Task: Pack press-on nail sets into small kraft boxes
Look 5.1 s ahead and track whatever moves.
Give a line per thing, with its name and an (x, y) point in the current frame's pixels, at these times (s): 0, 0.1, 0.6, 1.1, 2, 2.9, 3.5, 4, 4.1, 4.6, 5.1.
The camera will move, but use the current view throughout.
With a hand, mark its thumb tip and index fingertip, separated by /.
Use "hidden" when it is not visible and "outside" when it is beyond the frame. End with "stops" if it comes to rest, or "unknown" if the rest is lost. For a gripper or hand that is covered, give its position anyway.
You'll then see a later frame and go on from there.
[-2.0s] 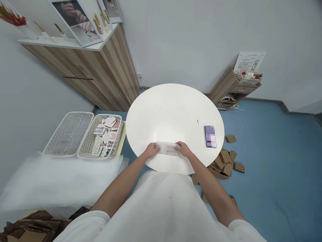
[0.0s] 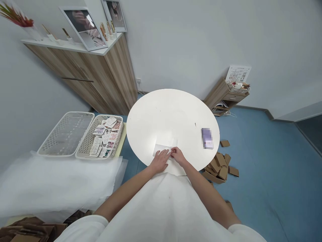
left hand: (167, 164)/(171, 153) (166, 165)/(171, 156) (160, 160)/(155, 150) unknown
right hand: (172, 155)/(171, 150) (174, 154)/(172, 149) (170, 157)/(169, 149) (167, 161)/(166, 152) (166, 157)/(167, 151) (168, 168)/(167, 155) (169, 160)/(168, 157) (169, 148)/(172, 142) (170, 148)/(174, 141) (168, 160)/(169, 150) (172, 159)/(172, 149)

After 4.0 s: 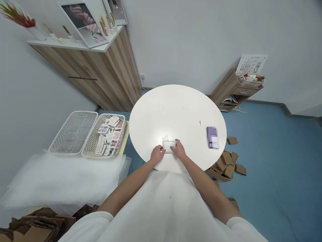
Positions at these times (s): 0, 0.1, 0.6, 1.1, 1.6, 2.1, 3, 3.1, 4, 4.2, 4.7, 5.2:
press-on nail set in white foam wrap: (169, 146) (170, 145) (170, 146) (168, 146) (166, 145) (143, 131) (140, 127) stops
left hand: (164, 150)/(163, 150) (165, 150)/(163, 150) (166, 154)/(166, 148) (164, 151)/(161, 146) (162, 152)/(160, 146) (140, 141)/(138, 134) (138, 139)/(130, 130) (138, 141)/(130, 131) (114, 195)/(113, 184) (75, 237)/(76, 221) outside outside
right hand: (172, 147)/(175, 141) (173, 147)/(177, 140) (170, 159)/(172, 149) (175, 158)/(175, 148) (170, 152)/(169, 144) (144, 140)/(146, 132) (141, 140)/(145, 129) (142, 141)/(145, 131) (124, 175)/(120, 174) (100, 194)/(98, 192) outside (32, 239)/(32, 235)

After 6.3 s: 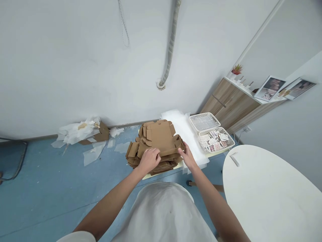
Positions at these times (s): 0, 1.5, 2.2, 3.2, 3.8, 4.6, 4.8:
small kraft cardboard box: (161, 139) (200, 153) (261, 212) (262, 213) (254, 210) stops
left hand: (157, 156)/(159, 157) (183, 160)/(181, 153) (246, 196)/(245, 190) (243, 217)/(253, 215) (246, 216)/(257, 208) (239, 206)/(257, 205) (236, 204)/(255, 200)
right hand: (179, 149)/(181, 142) (233, 175)/(229, 170) outside outside (292, 230)/(286, 225) (260, 233)/(276, 226) (249, 231)/(268, 223)

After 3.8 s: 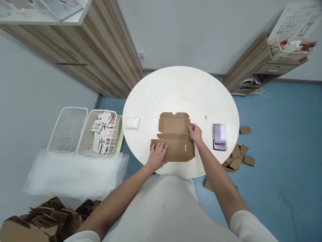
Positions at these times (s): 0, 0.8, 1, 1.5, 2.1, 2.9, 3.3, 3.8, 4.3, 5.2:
small kraft cardboard box: (174, 139) (170, 143) (171, 145) (167, 146) (166, 149) (165, 151) (164, 152) (167, 151) (167, 152) (170, 151)
left hand: (167, 162)/(168, 145) (161, 160)/(167, 144) (158, 163)/(162, 145) (149, 153)/(148, 147) (155, 159)/(152, 152) (153, 158)/(151, 150) (153, 172)/(157, 146) (156, 171)/(157, 147) (159, 173)/(159, 148) (162, 171)/(155, 151)
right hand: (190, 127)/(189, 125) (177, 163)/(180, 143) (175, 166)/(178, 146) (173, 166)/(175, 146) (170, 169)/(172, 148) (169, 174)/(171, 151) (171, 173)/(171, 152) (184, 168)/(191, 158) (180, 163)/(181, 157) (180, 166)/(185, 160)

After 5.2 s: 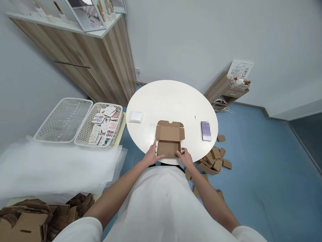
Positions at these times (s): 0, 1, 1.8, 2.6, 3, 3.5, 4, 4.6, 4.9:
press-on nail set in white foam wrap: (136, 117) (136, 117) (136, 117) (137, 119) (138, 120) (151, 120) (178, 130) (177, 134) (169, 134)
small kraft cardboard box: (169, 141) (181, 126) (181, 124) (181, 124) (181, 124) (181, 124) (181, 124) (181, 124) (182, 127)
left hand: (163, 157)/(156, 141) (172, 140)/(171, 130) (163, 142)/(161, 136) (132, 121)/(129, 120) unknown
right hand: (178, 152)/(181, 149) (189, 139)/(189, 135) (190, 145)/(190, 140) (147, 127)/(148, 124) (140, 121)/(142, 117) (157, 123)/(158, 118) (183, 135)/(183, 130) (183, 140)/(182, 136) (191, 135)/(190, 133)

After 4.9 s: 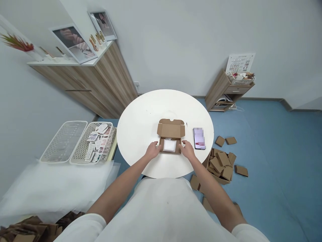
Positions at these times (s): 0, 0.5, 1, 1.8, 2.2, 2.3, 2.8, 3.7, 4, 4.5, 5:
small kraft cardboard box: (171, 137) (162, 137) (158, 136) (158, 133) (157, 135) (155, 138) (156, 146) (154, 150) stops
left hand: (161, 146)/(159, 143) (152, 146)/(154, 145) (145, 143)/(147, 142) (144, 120)/(150, 128) (141, 122)/(149, 127) (139, 125)/(148, 130) (147, 150)/(147, 145) (144, 150)/(145, 142) (144, 149)/(144, 141) (143, 149)/(146, 144) (141, 145)/(144, 146)
right hand: (180, 146)/(181, 142) (170, 146)/(172, 144) (165, 145)/(170, 142) (174, 121)/(169, 130) (174, 124)/(166, 128) (173, 128)/(166, 131) (161, 152)/(166, 146) (163, 152)/(166, 144) (164, 147)/(165, 144) (164, 147)/(164, 145) (165, 147)/(165, 148)

